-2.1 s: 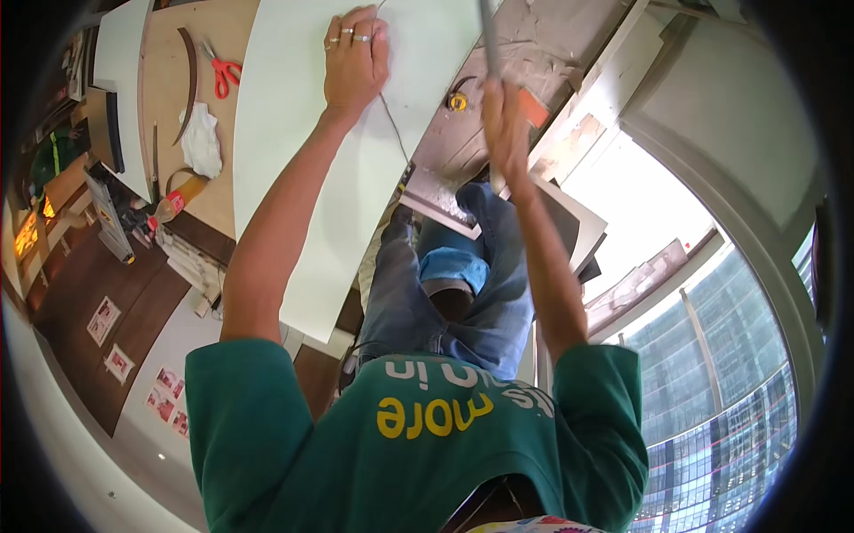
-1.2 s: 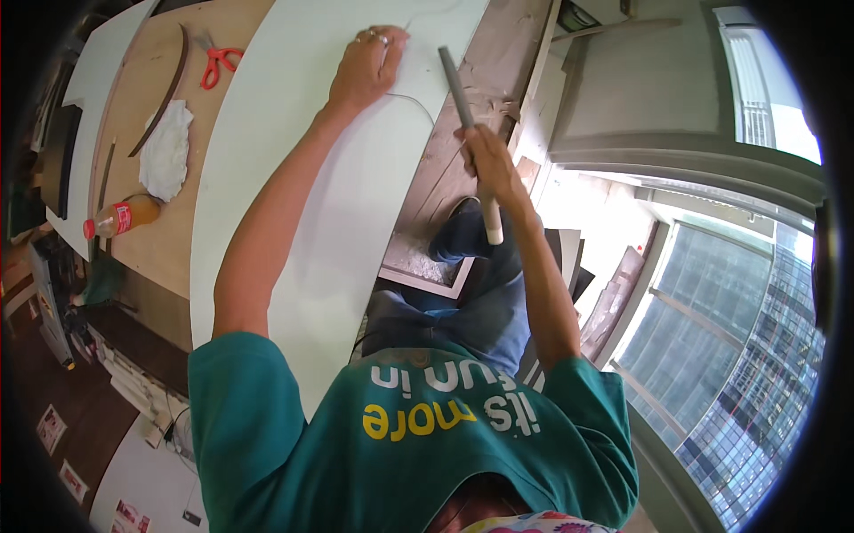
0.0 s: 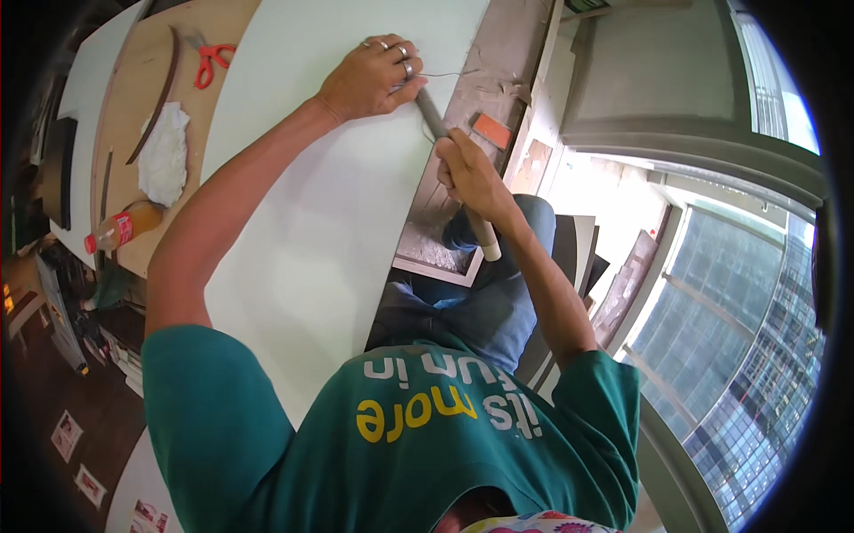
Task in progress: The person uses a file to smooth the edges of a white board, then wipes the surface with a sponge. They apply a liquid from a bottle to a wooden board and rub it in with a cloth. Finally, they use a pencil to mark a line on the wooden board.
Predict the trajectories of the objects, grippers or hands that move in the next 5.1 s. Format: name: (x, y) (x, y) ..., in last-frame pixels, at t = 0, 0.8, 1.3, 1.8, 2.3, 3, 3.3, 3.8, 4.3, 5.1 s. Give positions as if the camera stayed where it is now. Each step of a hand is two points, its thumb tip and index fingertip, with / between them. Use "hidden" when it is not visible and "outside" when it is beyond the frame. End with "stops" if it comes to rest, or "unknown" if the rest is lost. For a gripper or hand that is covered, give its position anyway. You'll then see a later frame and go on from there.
metal file with wooden handle: (452, 160) (438, 183) (447, 218) (432, 206) (429, 240) (429, 267) (406, 254) (420, 287) (412, 259) (438, 200)
thin curly edge-trim shaving: (422, 80) (423, 127) (411, 151) (419, 139) (423, 167) (403, 214) (401, 199) (383, 236) (377, 207) (362, 154)
left hand: (419, 88)/(420, 73) (412, 122)/(411, 97) (412, 164)/(431, 141) (403, 131)/(401, 118) (407, 172)/(408, 159) (398, 224)/(410, 203) (387, 206)/(375, 192) (390, 248)/(397, 227) (358, 203)/(354, 195) (338, 102)/(341, 90)
right hand: (446, 148)/(446, 159) (428, 184)/(434, 187) (439, 230)/(442, 229) (425, 198)/(429, 208) (418, 240)/(424, 237) (421, 273)/(429, 281) (400, 257)/(406, 253) (412, 289)/(419, 290) (415, 265)/(420, 262) (437, 200)/(447, 205)

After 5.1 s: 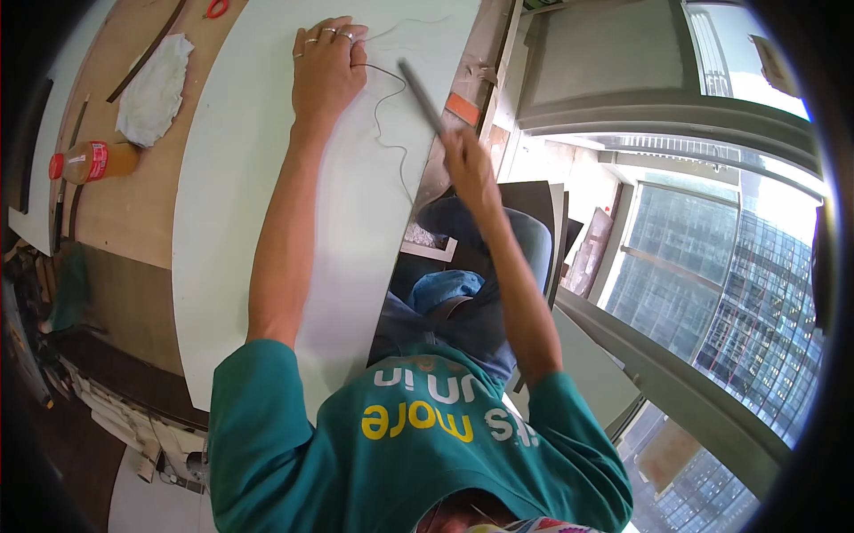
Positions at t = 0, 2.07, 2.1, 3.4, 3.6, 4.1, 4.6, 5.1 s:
metal file with wooden handle: (446, 137) (482, 45) (490, 32) (471, 185) (470, 190) (460, 198) (451, 220) (480, 226)
right hand: (446, 135)/(453, 144) (484, 37)/(481, 53) (487, 20)/(484, 35) (465, 177)/(464, 185) (465, 184)/(464, 192) (454, 190)/(455, 199) (446, 224)/(446, 216) (476, 230)/(468, 229)

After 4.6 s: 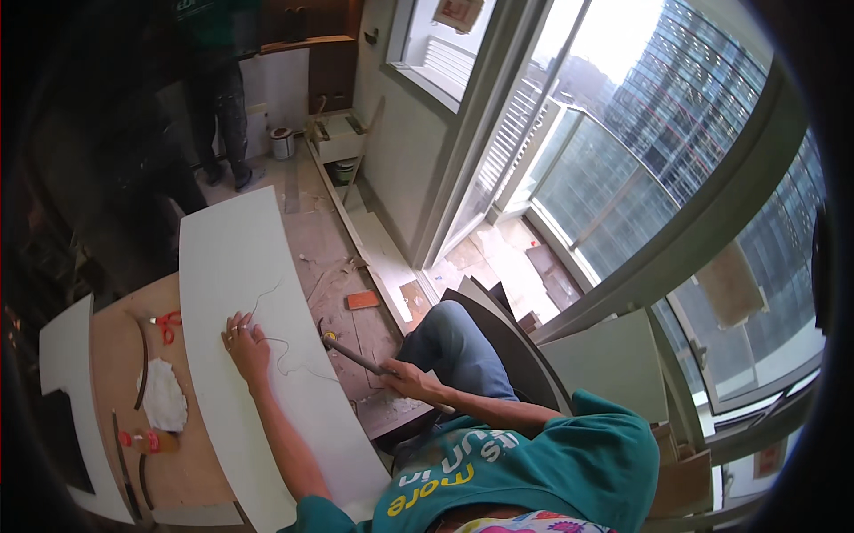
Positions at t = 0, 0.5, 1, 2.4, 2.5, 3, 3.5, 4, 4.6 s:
metal file with wooden handle: (384, 373) (403, 361) (378, 367) (371, 400) (364, 408) (388, 419) (370, 425) (392, 435) (371, 434)
thin curly edge-trim shaving: (278, 341) (278, 341) (278, 341) (283, 393) (272, 392) (287, 408) (284, 398) (347, 446) (336, 442)
left hand: (256, 330)/(248, 317) (249, 335)/(244, 323) (294, 377)/(285, 363) (319, 394)/(323, 377) (312, 393)/(313, 382) (341, 423)/(346, 391) (336, 409)/(326, 401) (346, 432)/(345, 407) (311, 413)/(298, 405)
right hand: (382, 378)/(381, 374) (401, 366)/(400, 369) (381, 367)/(375, 379) (373, 404)/(385, 414) (365, 411)/(375, 413) (392, 421)/(402, 428) (370, 431)/(376, 431) (393, 438)/(404, 444) (378, 434)/(383, 442)

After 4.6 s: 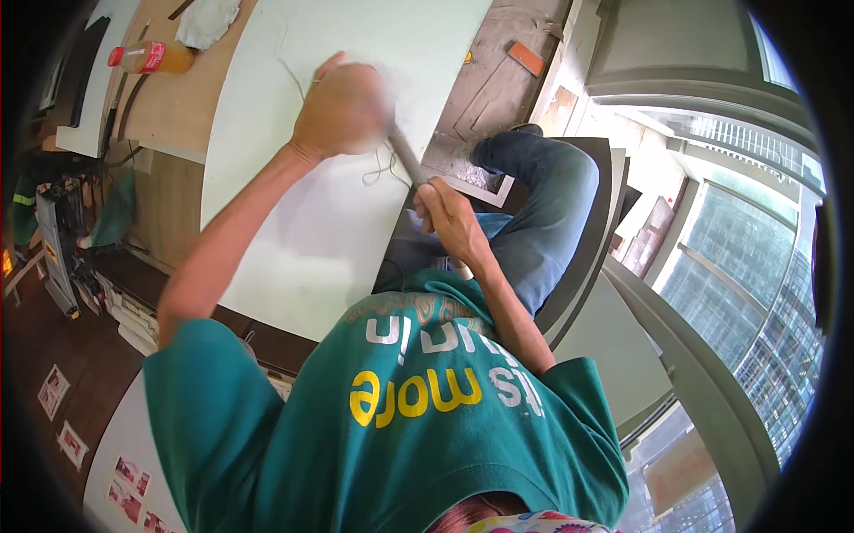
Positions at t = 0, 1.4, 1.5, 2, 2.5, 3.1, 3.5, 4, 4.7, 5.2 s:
metal file with wooden handle: (419, 183) (479, 103) (477, 165) (492, 89) (522, 12) (522, 7) outside (535, 25) (473, 99) (477, 84)
long white board: (334, 87) (334, 87) (334, 87) (334, 87) (334, 87) (334, 87) (334, 87) (334, 87) (334, 87) (326, 67)
thin curly edge-trim shaving: (376, 163) (351, 109) stops
left hand: (380, 107)/(375, 87) (345, 65)/(331, 39) (341, 68)/(327, 42) (341, 72)/(326, 43) (349, 65)/(337, 34) (343, 69)/(330, 38) (337, 82)/(325, 48) (349, 75)/(334, 42) (223, 312)/(229, 293) (243, 297)/(253, 262)
right hand: (427, 189)/(421, 201) (476, 116)/(480, 123) (476, 166)/(479, 178) (491, 100)/(494, 96) (519, 17)/(524, 33) (520, 9)/(519, 28) outside (527, 12)/(524, 27) (460, 83)/(459, 96) (464, 72)/(463, 78)

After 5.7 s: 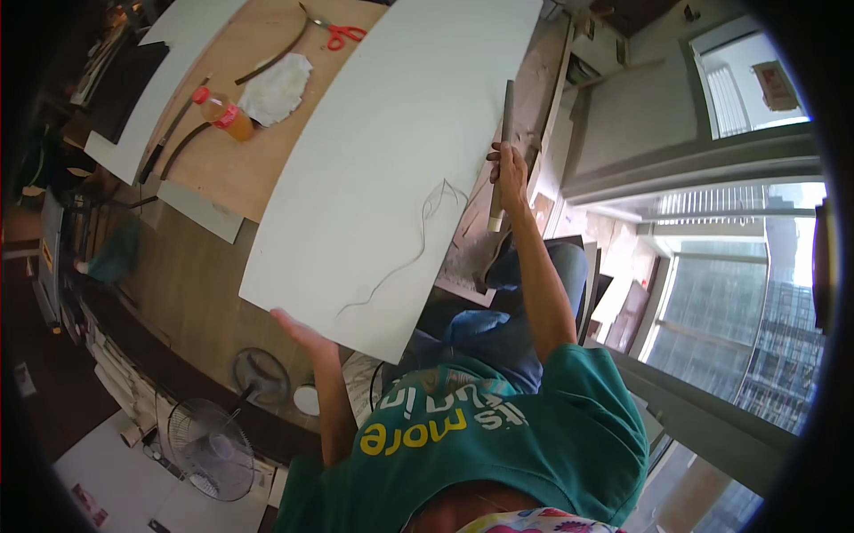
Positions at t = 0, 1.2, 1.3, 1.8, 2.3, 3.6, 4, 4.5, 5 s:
metal file with wooden handle: (503, 153) (481, 248) (445, 251) (485, 243) (479, 248) (454, 247) (457, 283) (445, 271) (438, 304)
thin curly edge-trim shaving: (426, 220) (403, 237) (411, 241) (441, 213) (427, 250) (410, 234) (405, 270) (404, 255) (406, 289)
left hand: (272, 309)/(283, 281) (447, 199)/(467, 182) (442, 195)/(455, 177) (449, 202)/(475, 187) (452, 201)/(463, 187) (430, 203)/(446, 188) (431, 242)/(455, 224) (424, 226)/(434, 212) (424, 264)/(432, 244)
right hand: (505, 142)/(494, 151) (479, 252)/(483, 259) (446, 254)/(453, 258) (484, 248)/(487, 254) (476, 252)/(481, 257) (455, 252)/(459, 260) (455, 290)/(460, 296) (445, 275)/(449, 281) (435, 311)/(441, 313)

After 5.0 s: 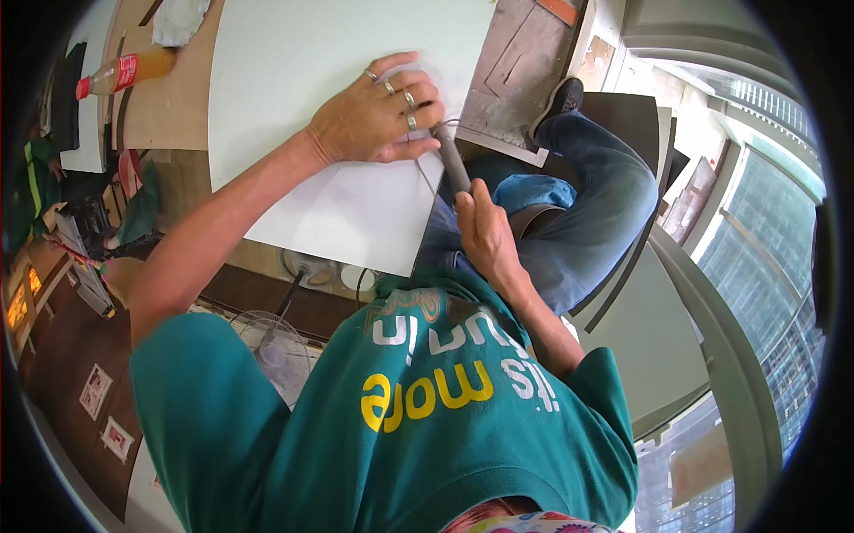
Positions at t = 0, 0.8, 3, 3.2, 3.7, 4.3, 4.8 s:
metal file with wooden handle: (462, 189) (458, 218) (427, 252) (434, 260) (427, 267) (431, 271) (417, 272)
thin curly edge-trim shaving: (422, 167) (413, 188) (360, 250) (358, 250) (363, 259) stops
left hand: (431, 141)/(437, 112) (421, 177)/(436, 146) (366, 248)/(411, 215) (363, 250)/(407, 222) (366, 252)/(396, 229) (358, 253)/(400, 238) (355, 250)/(381, 237)
right hand: (457, 199)/(468, 201) (453, 226)/(464, 231) (427, 262)/(439, 266) (431, 266)/(443, 272) (422, 273)/(434, 277) (427, 280)/(438, 280) (415, 281)/(428, 280)

